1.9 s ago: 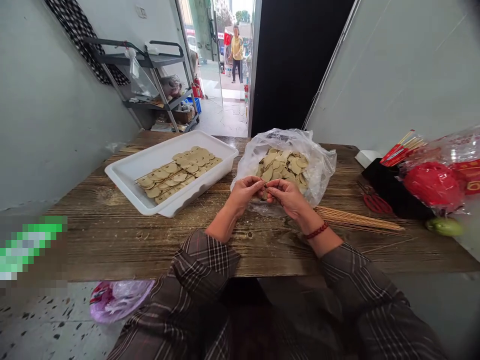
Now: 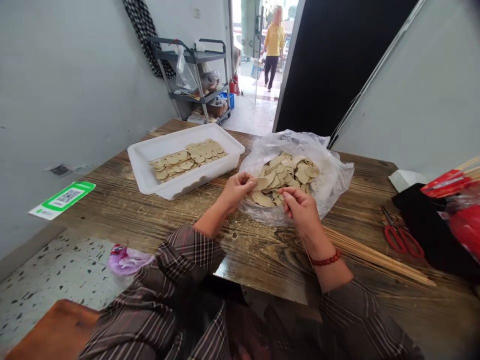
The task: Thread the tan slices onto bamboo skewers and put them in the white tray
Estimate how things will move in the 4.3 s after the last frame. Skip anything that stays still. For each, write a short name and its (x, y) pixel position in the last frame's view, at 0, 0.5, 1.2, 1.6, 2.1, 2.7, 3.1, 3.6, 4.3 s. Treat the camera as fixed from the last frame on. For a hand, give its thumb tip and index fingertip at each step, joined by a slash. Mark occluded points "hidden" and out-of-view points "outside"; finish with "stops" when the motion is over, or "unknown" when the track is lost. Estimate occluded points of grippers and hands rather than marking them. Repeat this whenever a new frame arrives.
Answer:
bamboo skewer: (283, 195) (269, 198) (267, 200) (267, 199) (269, 198) (266, 198) (266, 198) (268, 197) (270, 198)
tan oval slice: (264, 182) (253, 173) (254, 175) (256, 175) (262, 179) (257, 180) (258, 182) (259, 181) (263, 185)
left hand: (260, 182)/(253, 184) (252, 175)/(249, 170) (254, 177)/(248, 173) (256, 180)/(252, 177) (260, 182)/(256, 180) (255, 179)/(251, 179) (255, 180)/(251, 180) (258, 179)/(252, 179) (262, 180)/(265, 180)
right hand: (282, 193)/(277, 192) (271, 204)/(265, 198) (270, 205)/(263, 199) (270, 206)/(263, 200) (271, 204)/(265, 198) (270, 206)/(264, 200) (270, 206)/(264, 200) (271, 204)/(266, 199) (271, 202)/(268, 204)

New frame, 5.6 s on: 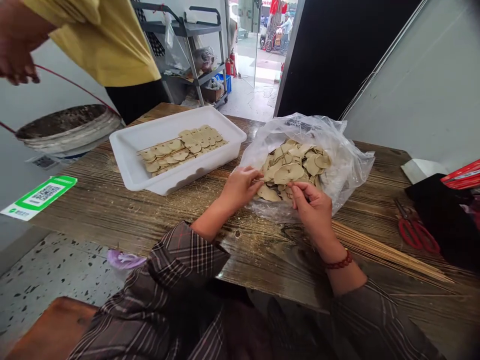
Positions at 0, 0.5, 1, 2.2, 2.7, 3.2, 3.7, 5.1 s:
bamboo skewer: (290, 184) (286, 186) (287, 185) (271, 197) stops
tan oval slice: (289, 174) (283, 176) (285, 175) (267, 189) stops
tan oval slice: hidden hidden hidden (247, 163) (252, 165) (249, 163) (250, 167) (257, 170)
left hand: (263, 182)/(264, 180) (266, 194)/(266, 191) (266, 193)/(267, 192) (248, 165)/(245, 160) (252, 168)/(251, 166) (252, 168)/(249, 165) (252, 166)/(248, 165) (256, 172)/(254, 161)
right hand: (293, 187)/(287, 186) (288, 189)/(282, 190) (289, 189)/(284, 189) (274, 203)/(270, 203) stops

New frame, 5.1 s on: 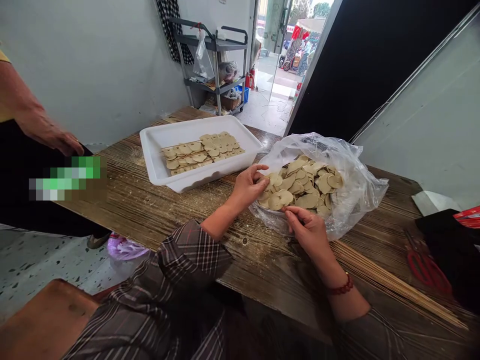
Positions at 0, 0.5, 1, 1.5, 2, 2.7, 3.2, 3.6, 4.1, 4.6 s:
bamboo skewer: (283, 207) (285, 206) (282, 208) (285, 206) (289, 204) (282, 208) (284, 208) (290, 208) (303, 200) (302, 200)
tan oval slice: (281, 200) (280, 198) (278, 200) (280, 199) (284, 195) (273, 192) (280, 195) (286, 200) (302, 192) (301, 192)
tan oval slice: (272, 180) (278, 183) (274, 186) (274, 186) (279, 182) (270, 176) (275, 181) (280, 187) (300, 180) (298, 181)
left hand: (271, 182)/(270, 171) (276, 176)/(277, 179) (282, 188)/(279, 187) (277, 182)/(280, 185) (274, 177)/(281, 180) (274, 174)/(282, 175) (282, 183)/(286, 181) (285, 187)/(290, 185) (263, 186)/(267, 184) (261, 192)/(264, 193)
right hand: (286, 212)/(280, 212) (288, 210)/(281, 211) (285, 214)/(279, 214) (288, 210)/(281, 211) (292, 207)/(284, 209) (285, 212)/(278, 212) (287, 210)/(280, 214) (291, 209)/(288, 216) (305, 204)/(298, 204) (303, 203)/(296, 206)

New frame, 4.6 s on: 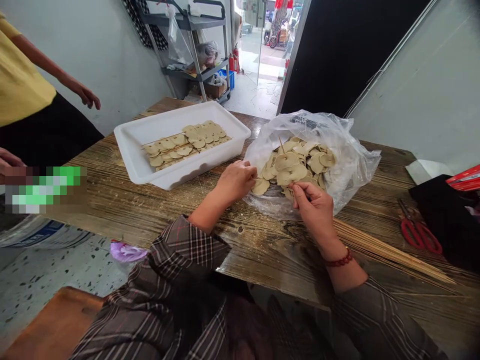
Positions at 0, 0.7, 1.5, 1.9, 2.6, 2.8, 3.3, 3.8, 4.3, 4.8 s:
bamboo skewer: (293, 183) (290, 184) (290, 184) (289, 185) (274, 197) stops
tan oval slice: (291, 175) (289, 176) (289, 175) (288, 175) (270, 191) stops
tan oval slice: (287, 164) (285, 163) (284, 163) (284, 163) (261, 181) stops
tan oval slice: hidden hidden (256, 178) (253, 171) (242, 153) (242, 153) (244, 155) (248, 157) (245, 156) (249, 158)
left hand: (252, 180)/(255, 181) (259, 187)/(254, 185) (256, 174)/(255, 176) (252, 165)/(250, 167) (240, 156)/(239, 152) (240, 156)/(238, 151) (244, 156)/(242, 156) (252, 161)/(250, 160) (244, 155)/(240, 156) (249, 158)/(244, 159)
right hand: (294, 187)/(288, 190) (292, 188)/(286, 190) (291, 187)/(286, 190) (291, 188)/(285, 190) (276, 202)/(272, 206) (276, 202)/(273, 206) (277, 201)/(274, 206) (277, 200)/(274, 206) (278, 201)/(273, 204) (279, 201)/(274, 201)

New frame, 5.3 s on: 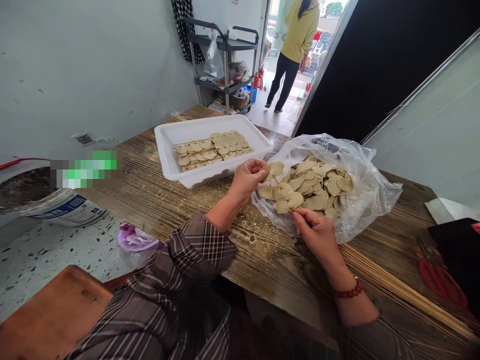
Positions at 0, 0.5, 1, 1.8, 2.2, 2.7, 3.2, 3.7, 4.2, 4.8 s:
bamboo skewer: (292, 210) (294, 209) (293, 208) (288, 208) (290, 207) (292, 208) (293, 209) (316, 199) (313, 199) (300, 206)
tan oval slice: (289, 202) (290, 201) (290, 200) (285, 198) (287, 198) (288, 200) (290, 202) (315, 191) (312, 192) (297, 198)
tan oval slice: (283, 191) (285, 190) (281, 190) (279, 187) (281, 188) (282, 190) (284, 192) (313, 180) (310, 180) (290, 188)
tan oval slice: (274, 170) (280, 174) (280, 172) (272, 171) (275, 174) (279, 176) (282, 178) (311, 167) (308, 168) (286, 176)
tan oval slice: hidden hidden hidden hidden hidden hidden hidden (272, 195) (276, 194) (267, 166)
left hand: (271, 171)/(266, 169) (278, 175)/(273, 173) (282, 179)/(275, 177) (280, 172)/(282, 173) (281, 174)/(286, 175) (286, 177)/(288, 179) (288, 180)/(292, 182) (271, 166)/(272, 169) (268, 192)/(269, 194) (269, 169)/(264, 164)
right hand: (294, 214)/(288, 216) (296, 212)/(289, 215) (296, 211)/(289, 214) (291, 214)/(285, 213) (294, 214)/(287, 211) (294, 212)/(287, 214) (294, 212)/(293, 224) (317, 202)/(311, 204) (314, 202)/(308, 205) (302, 210)/(295, 212)

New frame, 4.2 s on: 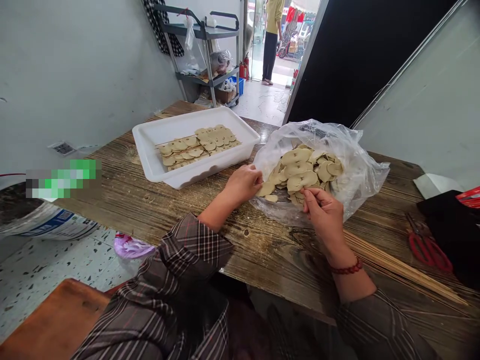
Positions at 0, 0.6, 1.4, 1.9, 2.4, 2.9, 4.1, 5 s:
bamboo skewer: (304, 188) (291, 196) (282, 203) (282, 202) stops
tan oval slice: (302, 181) (287, 189) (279, 196) stops
tan oval slice: (299, 169) (280, 179) (270, 188) stops
tan oval slice: (296, 157) (275, 167) (263, 177) (264, 177) (265, 177) stops
tan oval slice: (266, 187) (253, 159) (248, 156) (249, 158) (253, 161) (251, 160) (256, 163) (257, 162)
left hand: (259, 186)/(260, 187) (256, 162)/(252, 157) (249, 160)/(247, 153) (249, 162)/(251, 158) (258, 165)/(258, 163) (251, 162)/(247, 158) (256, 164)/(254, 162) (261, 166)/(255, 165)
right hand: (305, 191)/(299, 194) (293, 200)/(287, 203) (285, 207)/(280, 209) (285, 207)/(280, 210) (285, 206)/(281, 210) (287, 206)/(282, 207) stops

